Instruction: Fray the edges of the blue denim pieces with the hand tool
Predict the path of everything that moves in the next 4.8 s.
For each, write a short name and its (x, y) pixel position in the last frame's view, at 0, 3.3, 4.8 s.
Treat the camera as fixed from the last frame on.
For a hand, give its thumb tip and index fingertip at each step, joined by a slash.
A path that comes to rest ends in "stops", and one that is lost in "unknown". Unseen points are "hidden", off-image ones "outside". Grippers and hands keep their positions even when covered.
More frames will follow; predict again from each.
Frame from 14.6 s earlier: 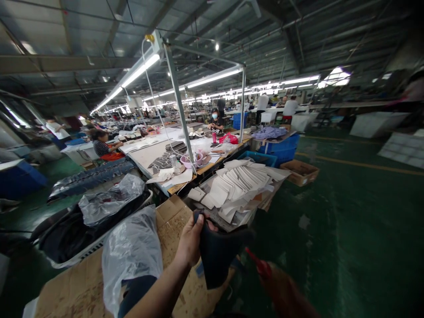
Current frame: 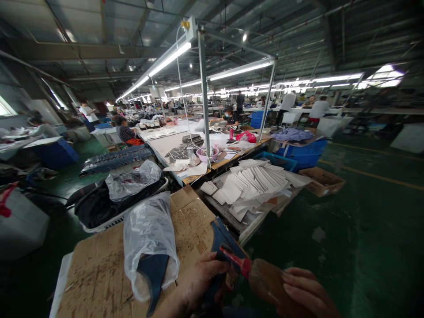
amber squeeze bottle with red nozzle: (270, 282) (272, 274) (280, 255)
blue denim piece: (217, 278) (218, 261) (237, 232)
left hand: (227, 266)/(230, 274) (225, 233)/(228, 238) (210, 206)/(213, 208)
right hand: (285, 303)/(283, 288) (279, 281)/(272, 261) (293, 250)/(274, 233)

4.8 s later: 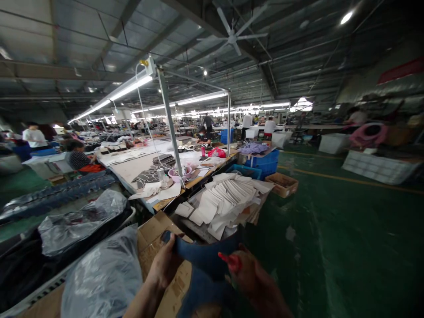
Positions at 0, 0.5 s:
amber squeeze bottle with red nozzle: (245, 272) (216, 303)
blue denim piece: (205, 258) (195, 281)
left hand: (177, 235)/(181, 236) (206, 258)/(206, 265)
right hand: (255, 263)/(239, 250) (223, 292)/(212, 277)

